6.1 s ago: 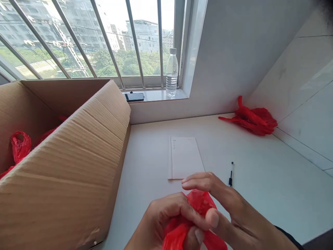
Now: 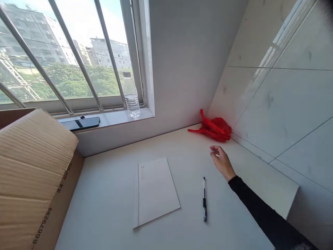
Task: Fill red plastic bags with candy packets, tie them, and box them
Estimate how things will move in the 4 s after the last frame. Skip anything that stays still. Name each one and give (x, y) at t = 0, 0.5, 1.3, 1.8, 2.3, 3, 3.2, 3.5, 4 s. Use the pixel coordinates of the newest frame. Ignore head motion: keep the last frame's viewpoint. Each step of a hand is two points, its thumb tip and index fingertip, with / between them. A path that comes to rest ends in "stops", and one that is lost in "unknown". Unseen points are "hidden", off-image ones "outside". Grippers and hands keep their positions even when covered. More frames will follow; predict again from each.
red plastic bag: (211, 126) (209, 124) outside outside outside outside outside outside outside
right hand: (209, 149)/(209, 148) (210, 126)/(212, 123) (184, 240)/(177, 231) outside outside outside outside outside (188, 239)/(190, 246)

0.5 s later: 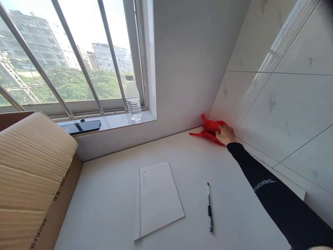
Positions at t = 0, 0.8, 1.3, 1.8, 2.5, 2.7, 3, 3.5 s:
red plastic bag: (213, 127) outside outside outside outside outside outside outside
right hand: (214, 129)/(216, 126) outside/(185, 243) outside outside outside outside outside outside

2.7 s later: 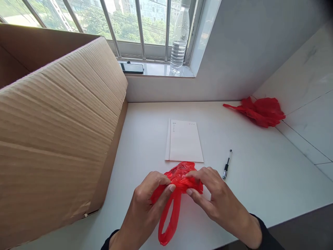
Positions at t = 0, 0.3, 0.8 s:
red plastic bag: (178, 182) (177, 183) (183, 177)
left hand: (171, 185)/(171, 193) (160, 177)/(162, 181) (155, 176)/(156, 171)
right hand: (193, 189)/(190, 181) (204, 176)/(202, 176) (215, 171)/(213, 177)

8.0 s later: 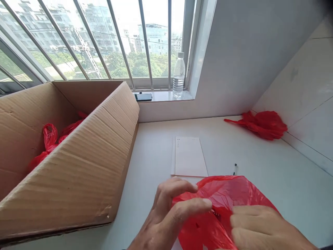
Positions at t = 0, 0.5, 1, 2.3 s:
red plastic bag: hidden (225, 220) hidden (198, 187)

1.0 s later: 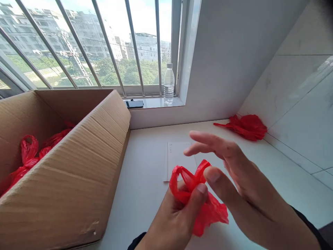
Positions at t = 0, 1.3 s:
right hand: (199, 175)/(187, 142) (194, 173)/(185, 168)

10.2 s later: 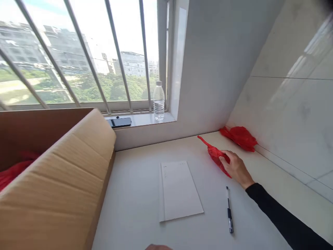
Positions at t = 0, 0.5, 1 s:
red plastic bag: (219, 158) outside outside

